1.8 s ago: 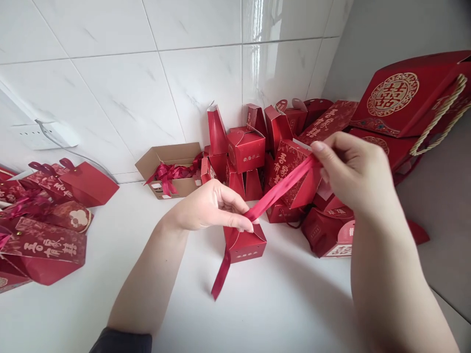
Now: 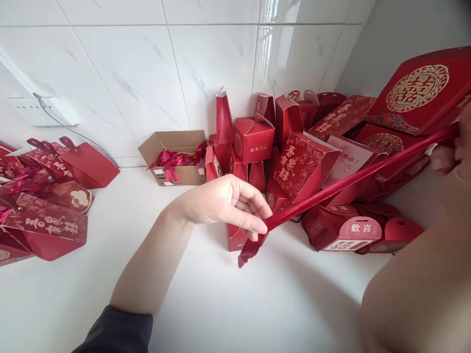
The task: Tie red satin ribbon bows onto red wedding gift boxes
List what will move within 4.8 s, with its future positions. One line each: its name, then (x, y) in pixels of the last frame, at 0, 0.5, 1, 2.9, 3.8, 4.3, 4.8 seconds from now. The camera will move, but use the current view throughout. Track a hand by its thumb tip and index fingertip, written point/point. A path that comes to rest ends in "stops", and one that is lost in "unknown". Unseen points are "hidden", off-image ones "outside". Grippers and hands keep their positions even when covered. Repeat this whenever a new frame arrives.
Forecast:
small red gift box: (240, 236) (240, 236) (240, 236) (240, 236) (240, 236) (248, 228) (248, 228)
red satin ribbon: (339, 186) (268, 218) (277, 243) (262, 226) (279, 245) (275, 242) (274, 243)
left hand: (267, 233)/(269, 225) (271, 210)/(265, 217) (271, 227)/(258, 234) (210, 184)/(196, 202) (259, 201)/(253, 206) (247, 214)/(246, 216) (248, 217)/(246, 211)

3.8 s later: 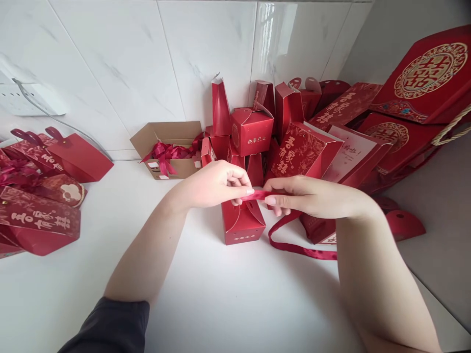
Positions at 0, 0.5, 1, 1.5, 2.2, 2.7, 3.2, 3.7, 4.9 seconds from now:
red satin ribbon: (275, 239) (271, 236) (271, 237) (271, 237) (269, 238) (265, 235) (267, 252) (268, 255) (271, 254)
left hand: (256, 194)/(249, 200) (243, 208)/(242, 210) (245, 211)/(242, 205) (247, 208)/(245, 204) (249, 209)/(252, 206) (246, 201)/(245, 204) (238, 188)/(236, 193) (241, 214)/(229, 207) (244, 194)/(243, 199)
right hand: (266, 202)/(273, 210) (260, 199)/(276, 207) (263, 202)/(280, 205) (261, 200)/(276, 206) (259, 201)/(273, 209) (255, 199)/(262, 206) (248, 199)/(252, 205) (253, 191)/(254, 194) (245, 198)/(249, 207)

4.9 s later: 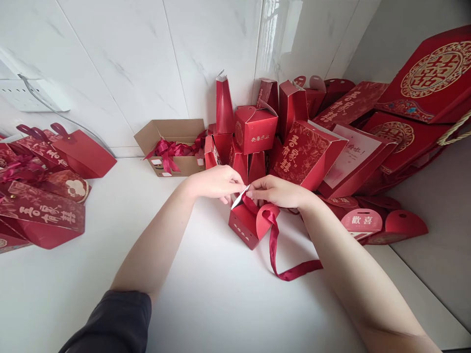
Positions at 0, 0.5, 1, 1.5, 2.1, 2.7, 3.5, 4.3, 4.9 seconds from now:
small red gift box: (250, 222) (250, 222) (252, 221) (233, 217) (247, 217) (243, 222) stops
red satin ribbon: (273, 250) (274, 251) (279, 224) (255, 208) (280, 203) (285, 198) (268, 184) (264, 187) (263, 186)
left hand: (247, 191)/(246, 196) (251, 186)/(241, 196) (231, 129)/(230, 151) (222, 141)/(224, 139) (218, 112)/(215, 113) (273, 159)/(266, 163) (285, 172)/(274, 169) (288, 170)/(268, 175) (284, 167)/(280, 172)
right hand: (248, 195)/(252, 204) (247, 194)/(256, 200) (270, 210)/(293, 214) (257, 214)/(255, 206) (321, 178)/(313, 189) (306, 157)/(295, 179) (302, 147)/(294, 169) (301, 148)/(288, 177) (303, 145)/(291, 176)

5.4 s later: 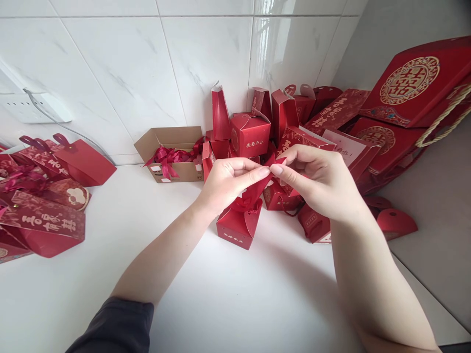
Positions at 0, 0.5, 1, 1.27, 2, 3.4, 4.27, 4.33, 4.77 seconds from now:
small red gift box: (238, 226) (240, 225) (276, 237) (265, 242) (256, 236) (253, 233) (255, 236) (255, 237) (254, 232)
red satin ribbon: (256, 190) (278, 157) (293, 147) (287, 147) (290, 179) (280, 182) (298, 180) (296, 182) (304, 187)
left hand: (271, 171)/(270, 176) (280, 189)/(279, 191) (273, 212)/(271, 205) (271, 212)/(266, 206) (269, 238)/(263, 198) (248, 205)/(254, 203) (257, 215)/(254, 219) (256, 211)/(252, 219) (248, 204)/(247, 213)
right hand: (273, 169)/(280, 175) (310, 111)/(316, 126) (325, 73)/(341, 91) (315, 77)/(341, 97) (320, 151)/(329, 158) (306, 160)/(310, 165) (327, 157)/(331, 153) (322, 161)/(327, 159) (334, 170)/(340, 164)

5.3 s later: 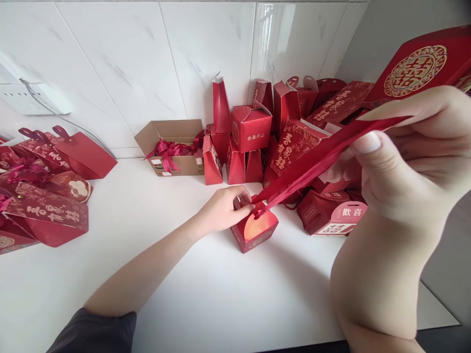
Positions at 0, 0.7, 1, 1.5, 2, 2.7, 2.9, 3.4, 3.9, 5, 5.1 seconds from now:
red satin ribbon: (313, 165) (310, 183) (290, 190) (300, 188) (301, 185) (292, 178) (290, 178) (289, 174) (297, 168) (285, 168) (292, 168)
left hand: (253, 207)/(252, 207) (254, 219)/(262, 204) (249, 201)/(256, 207) (251, 213)/(253, 214) (248, 214)/(256, 208) (246, 200)/(249, 207) (251, 208)/(251, 209) (248, 198)/(245, 209) (254, 206)/(256, 208) (249, 206)/(252, 204) (250, 206)/(251, 205)
right hand: (355, 140)/(371, 126) (340, 161)/(343, 152) (304, 179)/(306, 175) (319, 175)/(319, 170) (325, 166)/(325, 163) (309, 157)/(317, 158) (311, 150)/(316, 151) (310, 146)/(315, 144) (322, 139)/(329, 135) (311, 145)/(314, 144) (319, 147)/(323, 144)

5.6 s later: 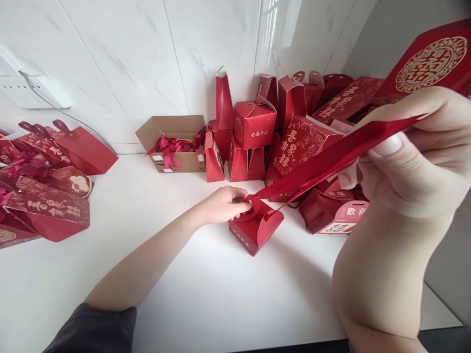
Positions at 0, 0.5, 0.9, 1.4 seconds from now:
red satin ribbon: (329, 160) (350, 162) (356, 175) (351, 174)
left hand: (251, 207)/(254, 210) (256, 209)/(250, 214) (250, 217)/(258, 208) (254, 213)/(261, 217)
right hand: (370, 141)/(377, 133) (405, 151)/(408, 132) (443, 151)/(431, 155) (416, 148)/(406, 141)

